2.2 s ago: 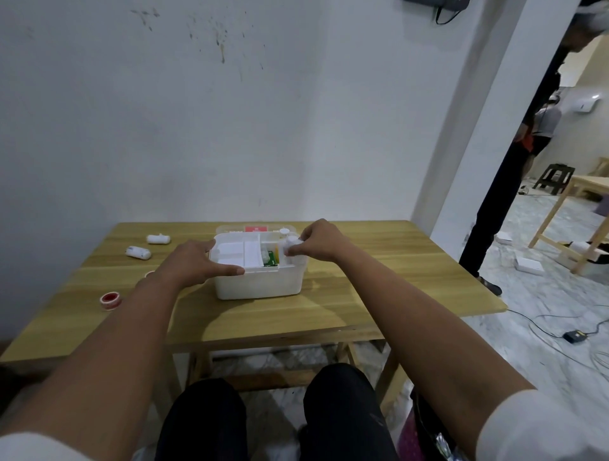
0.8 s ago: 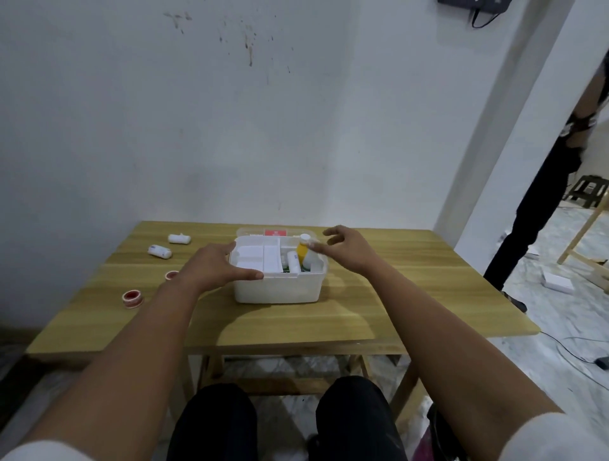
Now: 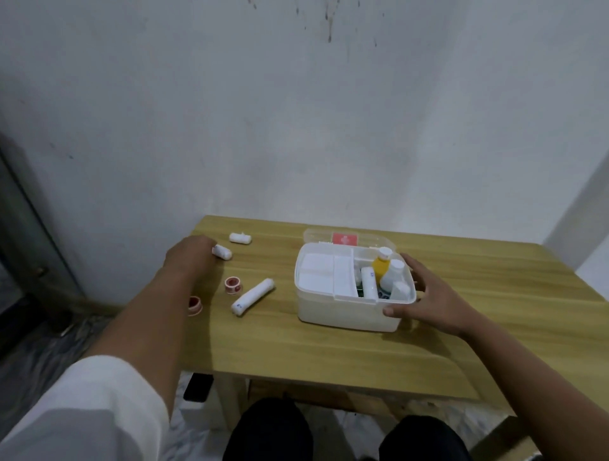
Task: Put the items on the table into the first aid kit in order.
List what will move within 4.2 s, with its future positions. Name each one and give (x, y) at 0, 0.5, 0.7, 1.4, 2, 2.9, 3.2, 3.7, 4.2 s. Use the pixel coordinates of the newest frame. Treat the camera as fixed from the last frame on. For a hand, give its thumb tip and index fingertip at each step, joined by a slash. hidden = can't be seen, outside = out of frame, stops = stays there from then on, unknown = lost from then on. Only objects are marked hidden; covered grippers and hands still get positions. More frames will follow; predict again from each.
small white bandage roll with blue print: (220, 251) (235, 246) (239, 246) hidden hidden (319, 265) stops
small white bandage roll: (240, 238) (240, 238) (246, 241) (269, 234) (289, 242) (321, 255) stops
long white bandage roll: (253, 297) (253, 297) (253, 297) (253, 297) (253, 297) (253, 297) (255, 299) (280, 252) (347, 278)
left hand: (221, 265)/(227, 257) (241, 249)/(241, 234) (243, 254)/(244, 241) (272, 245)/(267, 233) (330, 266)/(315, 256) (304, 231)/(302, 234) (271, 294)/(252, 294) (288, 254)/(275, 241) (345, 265)/(336, 265)

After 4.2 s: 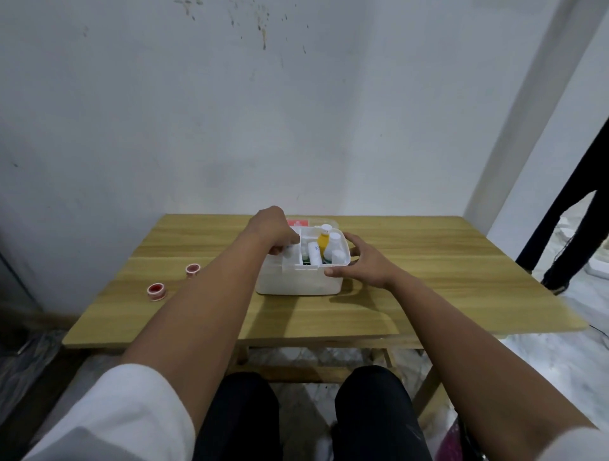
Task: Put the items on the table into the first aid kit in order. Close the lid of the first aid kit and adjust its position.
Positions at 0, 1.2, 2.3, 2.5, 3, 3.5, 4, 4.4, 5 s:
red and white tape roll: (156, 291) (157, 293) hidden hidden hidden hidden hidden (262, 258) (262, 258)
red and white tape roll: (193, 271) (193, 271) (202, 263) (204, 261) (232, 227) (273, 246) (275, 253) stops
clear first aid kit lid with red latch: (301, 223) (301, 223) (301, 223) (301, 223) (301, 223) (301, 223) (301, 223) (301, 223) (298, 202)
left hand: (291, 241)/(283, 241) (169, 295)/(159, 291) (204, 263)/(196, 270) (209, 261)/(200, 263) (239, 225)/(231, 226) (276, 246)/(268, 240) (270, 240)/(265, 235) (258, 211)/(251, 232) (261, 176)/(262, 203)
right hand: (324, 274)/(338, 233) (324, 273)/(337, 233) (325, 276)/(338, 232) (324, 276)/(337, 233) (325, 275)/(337, 233) (324, 274)/(338, 234) (327, 260)/(344, 231) (341, 199)/(341, 223) (338, 181)/(335, 201)

